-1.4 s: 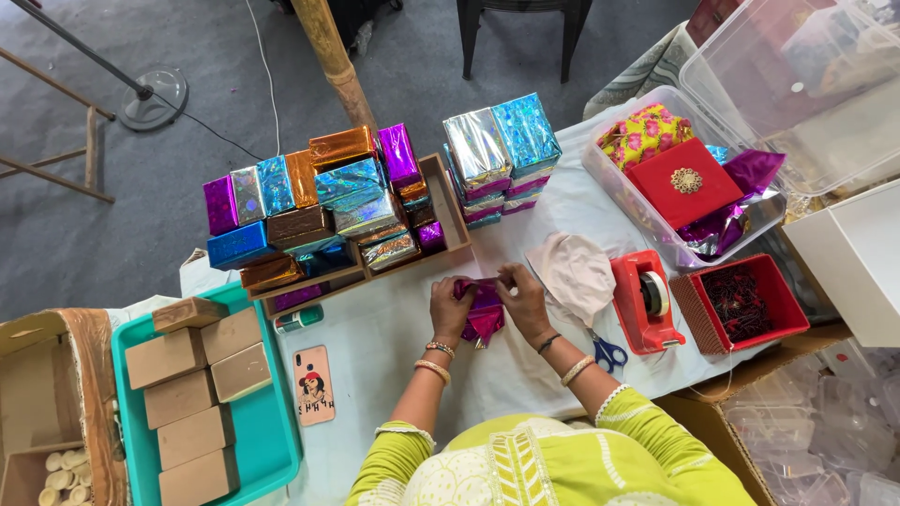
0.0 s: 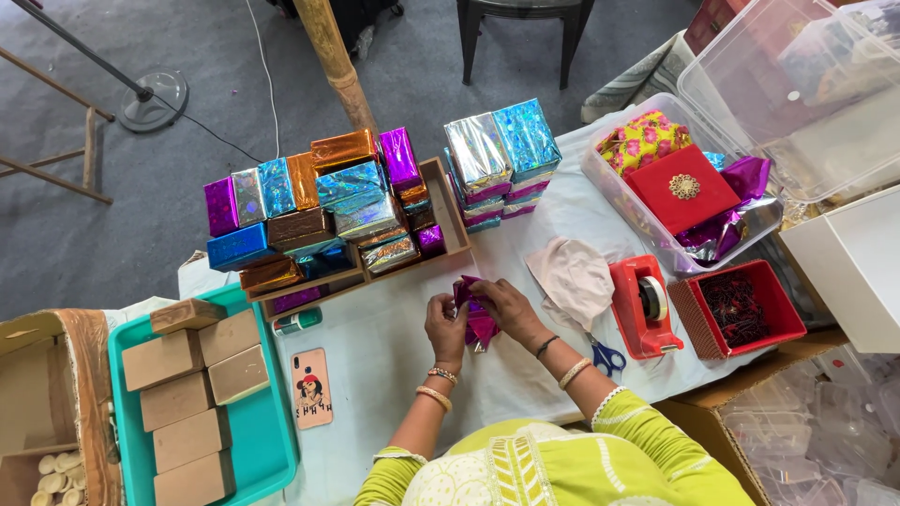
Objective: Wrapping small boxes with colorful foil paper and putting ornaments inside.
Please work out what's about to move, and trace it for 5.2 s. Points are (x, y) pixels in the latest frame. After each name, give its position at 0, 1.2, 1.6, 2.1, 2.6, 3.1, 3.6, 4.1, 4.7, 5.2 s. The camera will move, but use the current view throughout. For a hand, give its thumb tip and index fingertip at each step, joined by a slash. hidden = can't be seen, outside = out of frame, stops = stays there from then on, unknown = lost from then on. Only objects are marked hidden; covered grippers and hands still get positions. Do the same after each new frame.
left hand: (466, 303)/(453, 299) (475, 316)/(476, 295) (473, 316)/(475, 295) (473, 316)/(475, 297) (473, 315)/(475, 295) (473, 322)/(478, 299) (477, 316)/(483, 296) stops
right hand: (480, 301)/(474, 286) (488, 291)/(480, 270) (476, 282)/(467, 275) (469, 284)/(469, 272) (473, 280)/(474, 271) (489, 273)/(485, 263) (484, 289)/(481, 283) (494, 289)/(493, 276) (492, 293)/(494, 272) (487, 288)/(488, 279)

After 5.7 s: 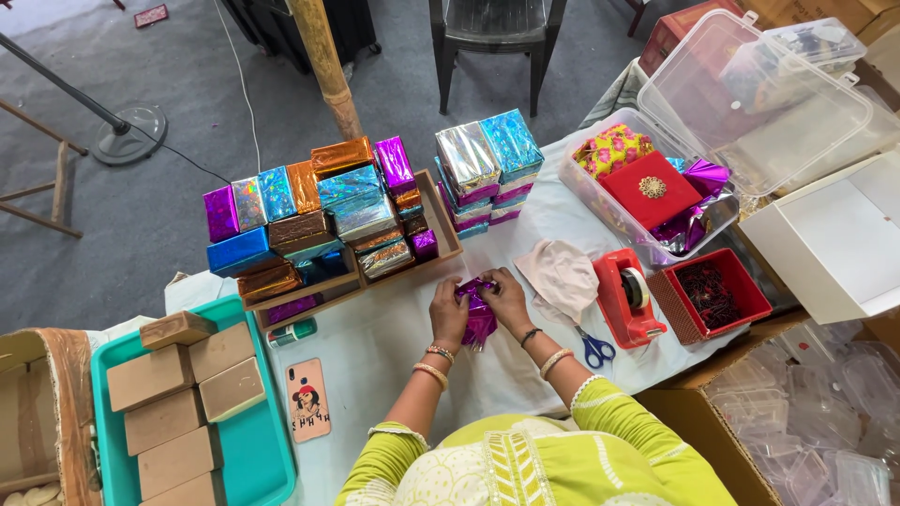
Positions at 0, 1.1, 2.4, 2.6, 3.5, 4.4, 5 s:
left hand: (467, 295)/(460, 279) (470, 291)/(463, 285) (467, 305)/(466, 299) (474, 309)/(473, 292) (469, 318)/(477, 293) stops
right hand: (482, 289)/(481, 278) (481, 290)/(486, 279) (490, 315)/(484, 296) (489, 315)/(486, 297) (657, 306)/(663, 299) (667, 325)/(668, 324) (656, 336)/(654, 337)

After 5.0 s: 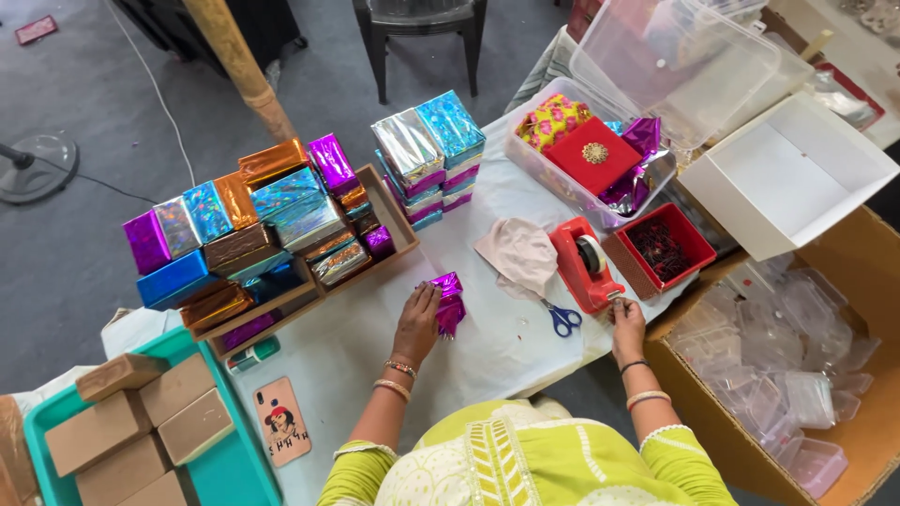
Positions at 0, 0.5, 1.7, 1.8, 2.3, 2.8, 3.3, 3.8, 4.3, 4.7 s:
small box in purple foil: (447, 302) (448, 302) (447, 300) (447, 301) (449, 301) (446, 300) (449, 305) (458, 285) (446, 300) (449, 298)
left hand: (433, 313)/(437, 287) (436, 313)/(439, 286) (438, 315)/(437, 286) (439, 315)/(438, 284) (439, 309)/(436, 282) (435, 309)/(430, 276) (450, 301)/(445, 277) (431, 303)/(420, 287) (446, 313)/(429, 286) (439, 300)/(430, 282)
right hand: (617, 298)/(615, 299) (510, 312)/(514, 312) (444, 281)/(450, 261) (443, 281)/(451, 264) (448, 287)/(454, 273) (451, 288)/(454, 276) (476, 306)/(477, 293) (471, 309)/(465, 297) (458, 305)/(452, 276) (460, 300)/(452, 271)

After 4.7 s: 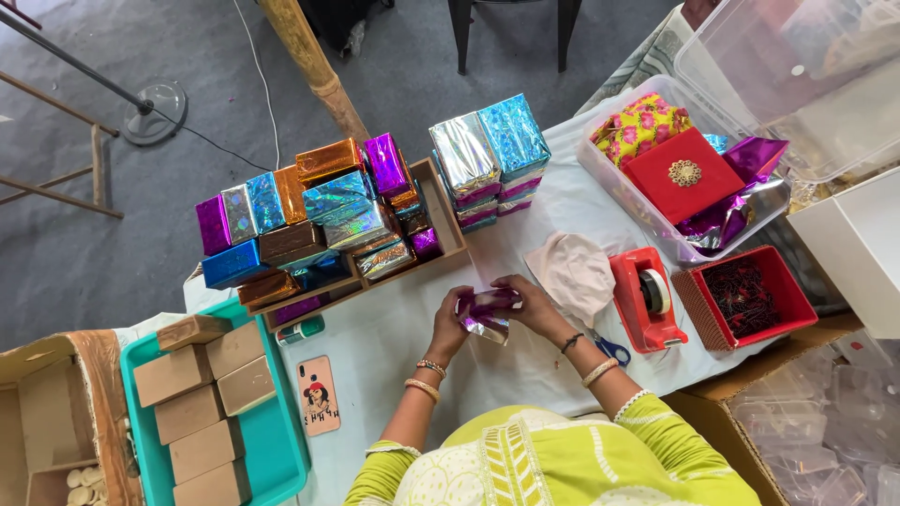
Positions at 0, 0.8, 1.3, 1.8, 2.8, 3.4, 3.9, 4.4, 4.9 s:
small box in purple foil: (488, 309) (486, 311) (492, 303) (492, 300) (494, 295) (484, 294) (485, 294) (481, 292) (487, 297)
left hand: (478, 309)/(471, 289) (474, 324)/(470, 289) (481, 297)/(481, 290) (481, 293)/(484, 286) (481, 288)/(482, 284) (474, 307)/(459, 301) (467, 297)/(463, 295) (488, 336)/(487, 313) (490, 328)/(494, 299)
right hand: (498, 315)/(494, 284) (498, 307)/(496, 284) (496, 288)/(495, 280) (503, 292)/(499, 276) (491, 323)/(484, 313) (492, 315)/(479, 300) (492, 317)/(478, 301) (488, 312)/(474, 298) (512, 307)/(526, 286)

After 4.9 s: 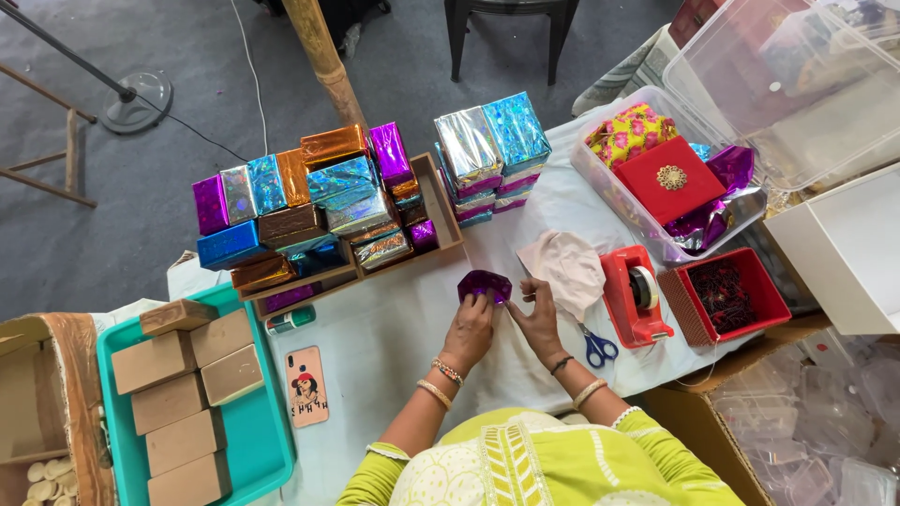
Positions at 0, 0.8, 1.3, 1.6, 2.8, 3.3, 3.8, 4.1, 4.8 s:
left hand: (486, 321)/(490, 293) (483, 321)/(488, 301) (483, 313)/(480, 281) (485, 322)/(488, 306) (483, 322)/(486, 305) (474, 301)/(457, 292) (471, 295)/(469, 291) (482, 297)/(480, 290) (480, 308)/(484, 291)
right hand: (508, 302)/(522, 281) (496, 295)/(500, 279) (494, 299)/(495, 282) (494, 300)/(491, 282) (486, 294)/(480, 286) (486, 293)/(478, 283) (485, 293)/(480, 279) (488, 294)/(482, 274) (479, 282)/(482, 271)

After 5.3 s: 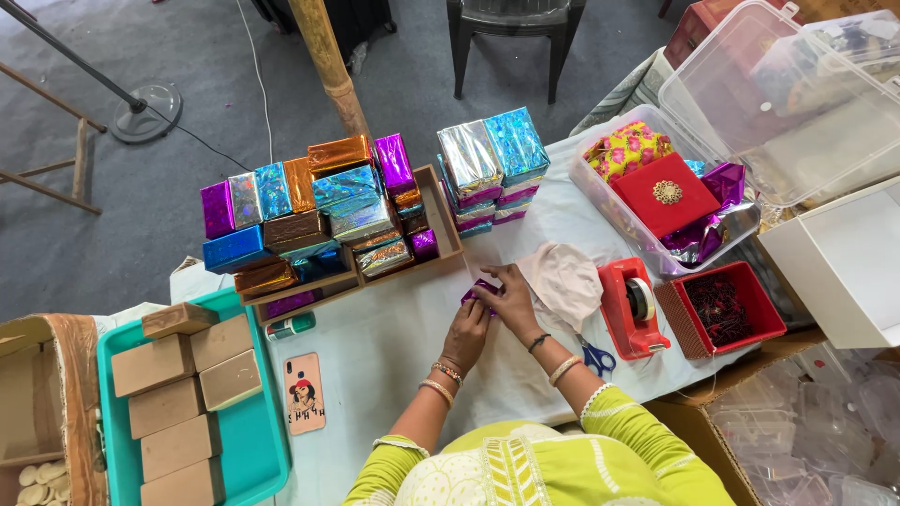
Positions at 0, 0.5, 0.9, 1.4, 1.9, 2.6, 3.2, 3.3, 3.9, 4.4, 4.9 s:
left hand: (483, 320)/(486, 307) (481, 321)/(486, 304) (480, 320)/(485, 303) (470, 302)/(469, 287) (475, 291)/(475, 282) (476, 292)/(477, 285) (476, 294)/(477, 291) (479, 295)/(475, 291) (478, 304)/(479, 302) (477, 322)/(482, 308) (477, 327)/(480, 304)
right hand: (481, 286)/(484, 269) (502, 266)/(503, 267) (498, 290)/(504, 278) (484, 296)/(492, 269) (488, 291)/(488, 281) (491, 292)/(488, 281) (490, 292)/(492, 286) (490, 294)/(494, 282) (493, 301)/(492, 296) (498, 319)/(493, 307) (498, 326)/(494, 307)

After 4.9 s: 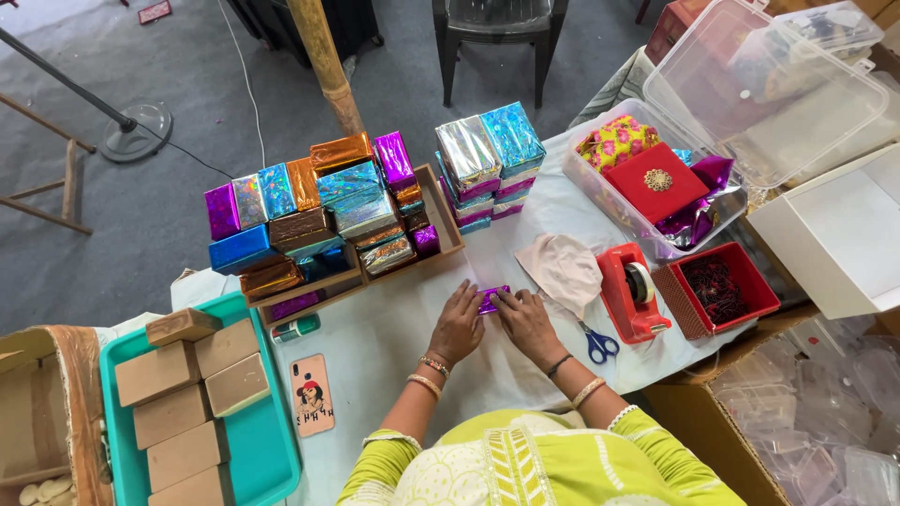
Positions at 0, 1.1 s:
right hand: (499, 315)/(494, 297) (531, 310)/(531, 288)

